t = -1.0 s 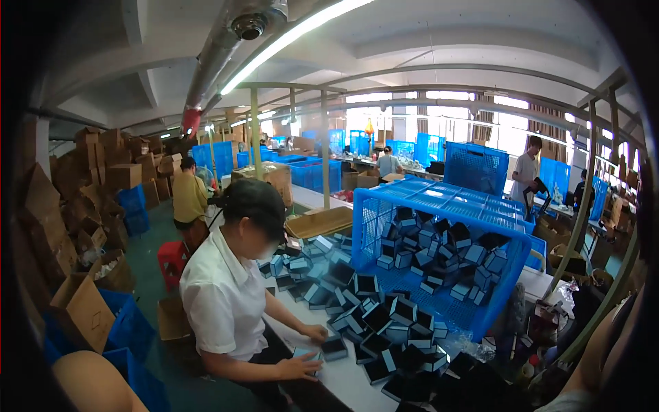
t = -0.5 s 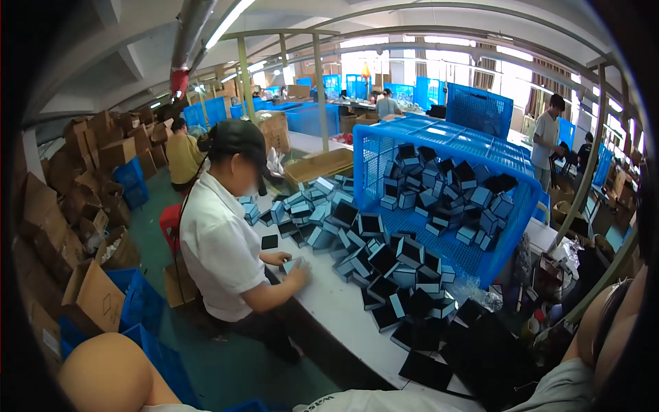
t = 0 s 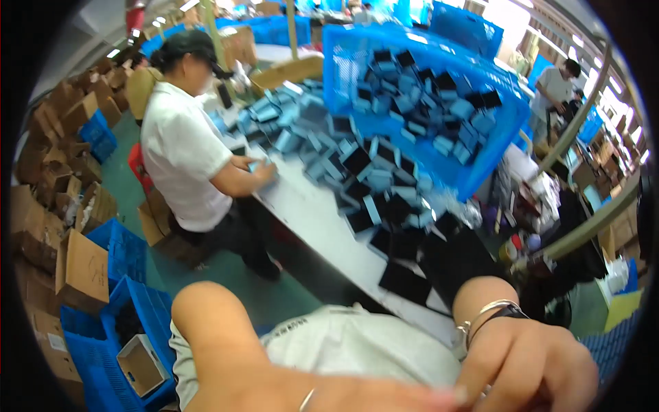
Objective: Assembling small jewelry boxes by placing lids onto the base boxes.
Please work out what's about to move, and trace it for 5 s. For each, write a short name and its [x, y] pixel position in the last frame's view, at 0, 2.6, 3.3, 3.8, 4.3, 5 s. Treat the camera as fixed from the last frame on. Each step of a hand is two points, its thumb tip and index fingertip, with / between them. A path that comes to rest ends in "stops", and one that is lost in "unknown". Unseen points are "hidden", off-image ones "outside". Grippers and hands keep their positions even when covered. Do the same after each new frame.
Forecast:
black square foam insert: hidden [402, 167] [398, 208] [391, 201] [358, 190] [422, 239]

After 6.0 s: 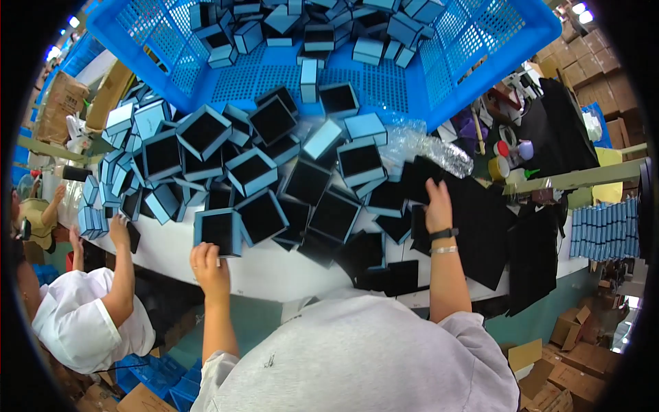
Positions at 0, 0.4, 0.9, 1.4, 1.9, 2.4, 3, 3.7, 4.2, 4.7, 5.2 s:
black square foam insert: [421, 180] [402, 213] [424, 147] [412, 147] [382, 114] [373, 249] [343, 306] [330, 297] [219, 261] hidden hidden
light blue jewelry box base: [314, 57] [314, 57] [314, 57] [316, 58] [350, 101] [331, 238] [340, 315] [329, 298] [219, 261] hidden hidden
light blue jewelry box base: hidden hidden hidden hidden hidden hidden hidden hidden hidden outside [376, 4]
light blue box with black lining: [217, 232] [253, 226] stops
light blue box with black lining: [339, 99] [339, 99] [313, 119] [322, 168] hidden hidden hidden hidden hidden hidden hidden
left hand: [223, 257]/[220, 247] [273, 115]/[254, 97] [311, 114]/[315, 98] [313, 70]/[302, 65] [347, 138]/[342, 126] [325, 273]/[325, 271] [326, 300]/[324, 283] [320, 306]/[306, 288] [215, 276]/[217, 276] [240, 269]/[240, 264] [234, 269]/[232, 264]
right hand: [425, 181]/[427, 177] [410, 203]/[404, 200] [432, 144]/[429, 138] [419, 150]/[417, 141] [407, 141]/[400, 113] [393, 257]/[395, 230] [352, 310]/[361, 282] [344, 304]/[342, 266] [417, 53]/[427, 43] [393, 0]/[397, 6] [375, 15]/[381, 15]

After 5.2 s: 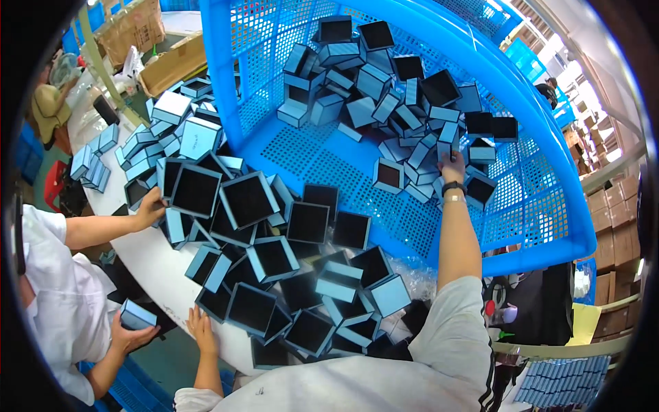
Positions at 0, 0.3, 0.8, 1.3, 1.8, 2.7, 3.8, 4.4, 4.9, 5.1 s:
light blue jewelry box base: [449, 142] [359, 299] [282, 394] outside outside outside [197, 329] [162, 348] stops
black square foam insert: hidden hidden [417, 357] [393, 361] outside outside [199, 339] [160, 351] stops
light blue jewelry box base: hidden hidden hidden hidden [410, 219] [410, 219] [410, 219] [403, 248] [307, 371] [298, 374]
left hand: [206, 319]/[205, 312] [270, 352]/[246, 321] [270, 371]/[298, 335] outside/[319, 388] [300, 411]/[304, 376] [308, 399]/[304, 385] [188, 318]/[198, 325] [181, 332]/[194, 338] [298, 378]/[293, 352] [290, 382]/[286, 357]
right hand: [442, 153]/[447, 154] [383, 316]/[379, 308] [434, 344]/[450, 332] [392, 349]/[415, 339] [361, 403]/[374, 384] [320, 401]/[335, 389] [413, 271]/[425, 254] [400, 273]/[406, 266] [373, 388]/[371, 373] [404, 365]/[430, 359]

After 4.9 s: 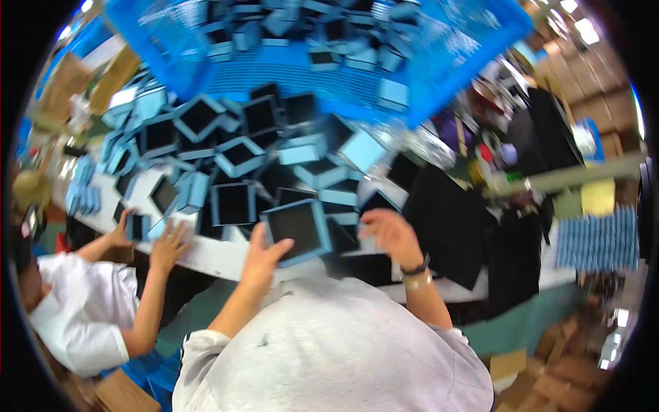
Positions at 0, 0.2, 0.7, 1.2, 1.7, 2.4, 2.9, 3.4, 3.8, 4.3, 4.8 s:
light blue jewelry box base: [297, 232] [291, 239] [303, 269] [327, 276] [400, 274] stops
large black foam sheet: [448, 221] [445, 227] [447, 232] [443, 226] [443, 232] [445, 223] [438, 221] [435, 215] stops
bunch of black foam inserts: hidden hidden hidden hidden hidden [460, 272] [452, 268] [436, 252] [426, 249] [443, 266] [424, 259]
left hand: [290, 242]/[281, 220] [283, 248]/[275, 225] [296, 274]/[287, 252] [314, 271]/[310, 250] [426, 290]/[448, 270] [458, 273]/[455, 261] [445, 272]/[437, 255] [430, 246]/[422, 248] [421, 241]/[417, 246] [425, 255]/[425, 247] [413, 228]/[411, 223]
right hand: [376, 240]/[369, 223] [419, 231]/[445, 220] [393, 249]/[411, 227] [462, 267]/[475, 280] [460, 285]/[463, 274] [459, 278]/[454, 271] [454, 286]/[449, 286] [469, 283]/[479, 279] [459, 273]/[458, 264] [454, 263]/[446, 255] [432, 257]/[430, 249]

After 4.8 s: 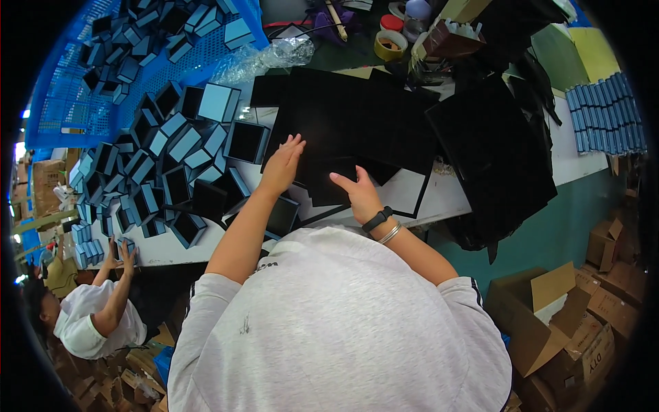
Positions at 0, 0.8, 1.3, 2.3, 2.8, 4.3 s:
light blue jewelry box base: [281, 216] [281, 216] [281, 216] [281, 216] [281, 216] [260, 223]
bunch of black foam inserts: [329, 180] [318, 173] [278, 203] [148, 219] [130, 229] [190, 246]
black square foam insert: hidden hidden hidden [199, 140] [191, 172] [263, 218]
left hand: [299, 149]/[304, 143] [276, 163]/[283, 144] [255, 207]/[234, 177] [138, 241]/[128, 224] [125, 245]/[99, 231] [175, 250]/[175, 234]
right hand: [334, 174]/[341, 164] [338, 180]/[354, 157] [328, 211]/[337, 191] [233, 136]/[260, 131] [170, 230]/[166, 199] [291, 214]/[293, 198]

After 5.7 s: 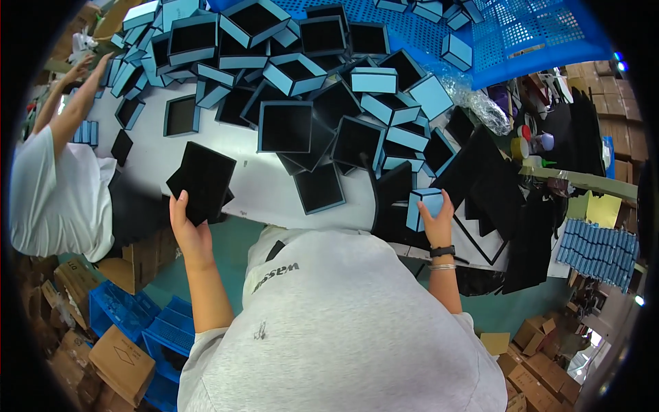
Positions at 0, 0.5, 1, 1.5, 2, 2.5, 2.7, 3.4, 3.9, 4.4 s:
light blue jewelry box base: [424, 209] [420, 197] [178, 129] hidden hidden hidden hidden hidden hidden hidden
light blue jewelry box base: [456, 51] [456, 51] [456, 51] [456, 51] [460, 44] [367, 127] [363, 167] [319, 210] [322, 205] [335, 211]
bunch of black foam inserts: [202, 182] [240, 194] [266, 200] [260, 183] [248, 149] [315, 157] [306, 196] [296, 235] [289, 239] [251, 215]
black square foam insert: hidden [419, 195] [173, 130] hidden hidden hidden hidden hidden hidden hidden
left hand: [183, 194]/[184, 179] [211, 188]/[216, 161] [254, 203]/[249, 181] [243, 188]/[234, 164] [224, 144]/[228, 130] [292, 161]/[284, 133] [281, 207]/[267, 167] [301, 271]/[287, 228] [277, 263]/[257, 225] [254, 242]/[228, 242]
right hand: [421, 205]/[447, 191] [447, 198]/[414, 174] [311, 198]/[308, 189] [457, 70]/[466, 72] [448, 49]/[471, 65] [393, 162]/[357, 149] [394, 197]/[355, 176] [322, 252]/[345, 182] [322, 233]/[351, 174] [349, 214]/[363, 176]

